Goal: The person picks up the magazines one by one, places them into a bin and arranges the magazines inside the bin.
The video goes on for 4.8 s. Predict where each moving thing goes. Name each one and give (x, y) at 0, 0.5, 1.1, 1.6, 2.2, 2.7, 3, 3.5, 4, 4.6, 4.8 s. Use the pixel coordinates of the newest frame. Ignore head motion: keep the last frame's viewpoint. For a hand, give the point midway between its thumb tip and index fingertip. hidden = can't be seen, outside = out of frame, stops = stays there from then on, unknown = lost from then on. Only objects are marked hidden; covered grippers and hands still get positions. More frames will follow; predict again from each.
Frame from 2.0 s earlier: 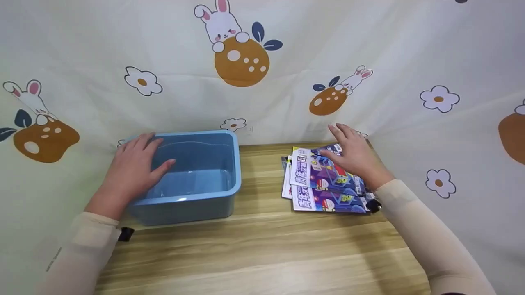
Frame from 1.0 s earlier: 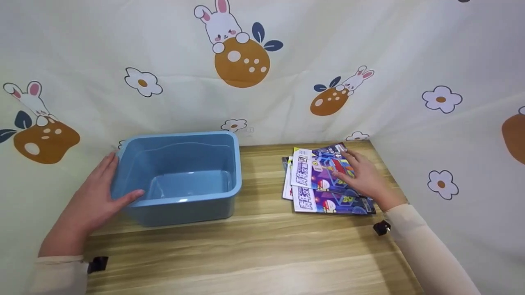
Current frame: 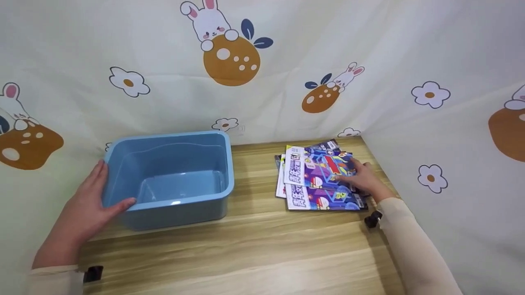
purple illustrated magazine: (319, 168) (323, 167) (323, 167) (319, 154) (281, 139) (230, 145) (209, 152) (186, 157) (172, 164) (162, 168) (162, 168)
right hand: (341, 168) (340, 166) (343, 162) (341, 150) (308, 133) (259, 134) (236, 138) (211, 142) (198, 147) (186, 152) (185, 152)

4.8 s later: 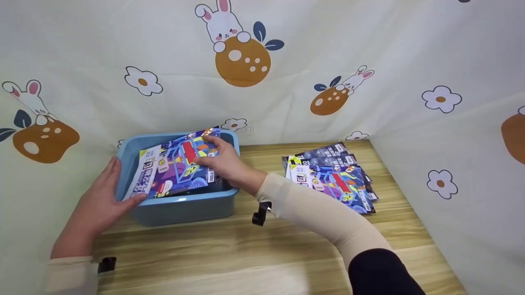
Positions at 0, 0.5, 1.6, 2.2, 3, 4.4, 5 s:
purple illustrated magazine: (172, 166) (187, 178) (193, 185) stops
purple illustrated magazine: (333, 185) (333, 185) (333, 185) (333, 185) (329, 187) (327, 186) (326, 176)
right hand: (194, 151) (188, 155) (267, 165) (318, 174) (351, 179) (343, 180) (346, 171)

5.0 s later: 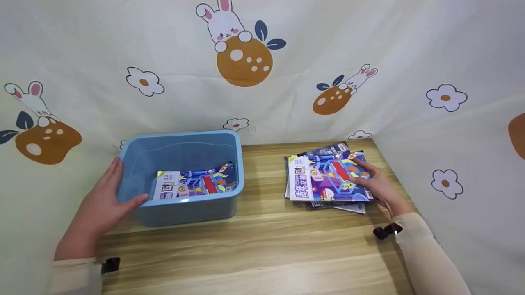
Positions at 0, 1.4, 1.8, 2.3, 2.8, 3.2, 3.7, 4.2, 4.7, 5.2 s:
purple illustrated magazine: (329, 178) (306, 149) (289, 144) (258, 147) (232, 150) (212, 152) (194, 160) (182, 163) (186, 168) (193, 184)
right hand: (349, 170) (330, 139) (313, 135) (283, 134) (255, 135) (238, 138) (217, 144) (206, 146) (199, 150) (198, 146)

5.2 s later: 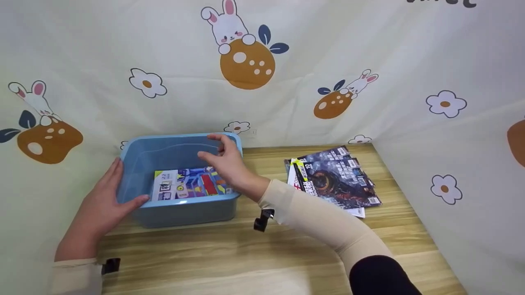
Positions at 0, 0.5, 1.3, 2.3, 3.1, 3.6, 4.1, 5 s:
dark science magazine: (337, 183) (337, 183) (337, 183) (339, 184) (338, 181) (337, 170) (328, 163) (308, 154)
right hand: (199, 148) (238, 155) (323, 171) (350, 177) (351, 171) (353, 164) (348, 159) (328, 149)

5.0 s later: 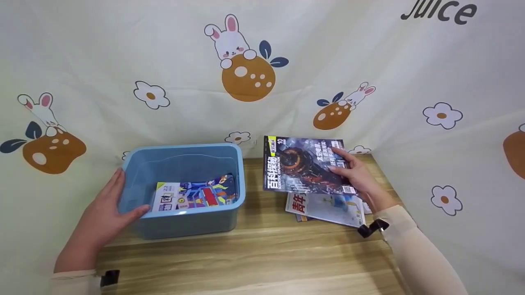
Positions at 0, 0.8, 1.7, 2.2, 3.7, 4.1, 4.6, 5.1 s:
dark science magazine: (308, 165) (287, 165) (250, 164) (229, 167) (189, 174) (181, 175) (180, 176) (190, 182)
right hand: (328, 160) (308, 156) (272, 153) (252, 154) (210, 160) (205, 161) (203, 162) (204, 157)

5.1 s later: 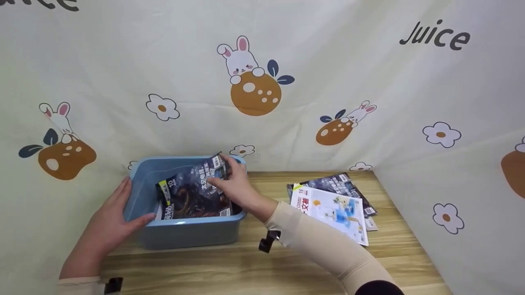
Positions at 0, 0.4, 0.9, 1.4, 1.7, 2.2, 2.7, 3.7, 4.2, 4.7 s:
white magazine with red title: (329, 211) (329, 211) (329, 211) (329, 211) (327, 213) (327, 213) (327, 211) (328, 207) (325, 197) (320, 189)
right hand: (210, 168) (229, 167) (295, 192) (339, 208) (347, 211) (350, 214) (349, 215) (344, 206) (343, 196) (340, 189)

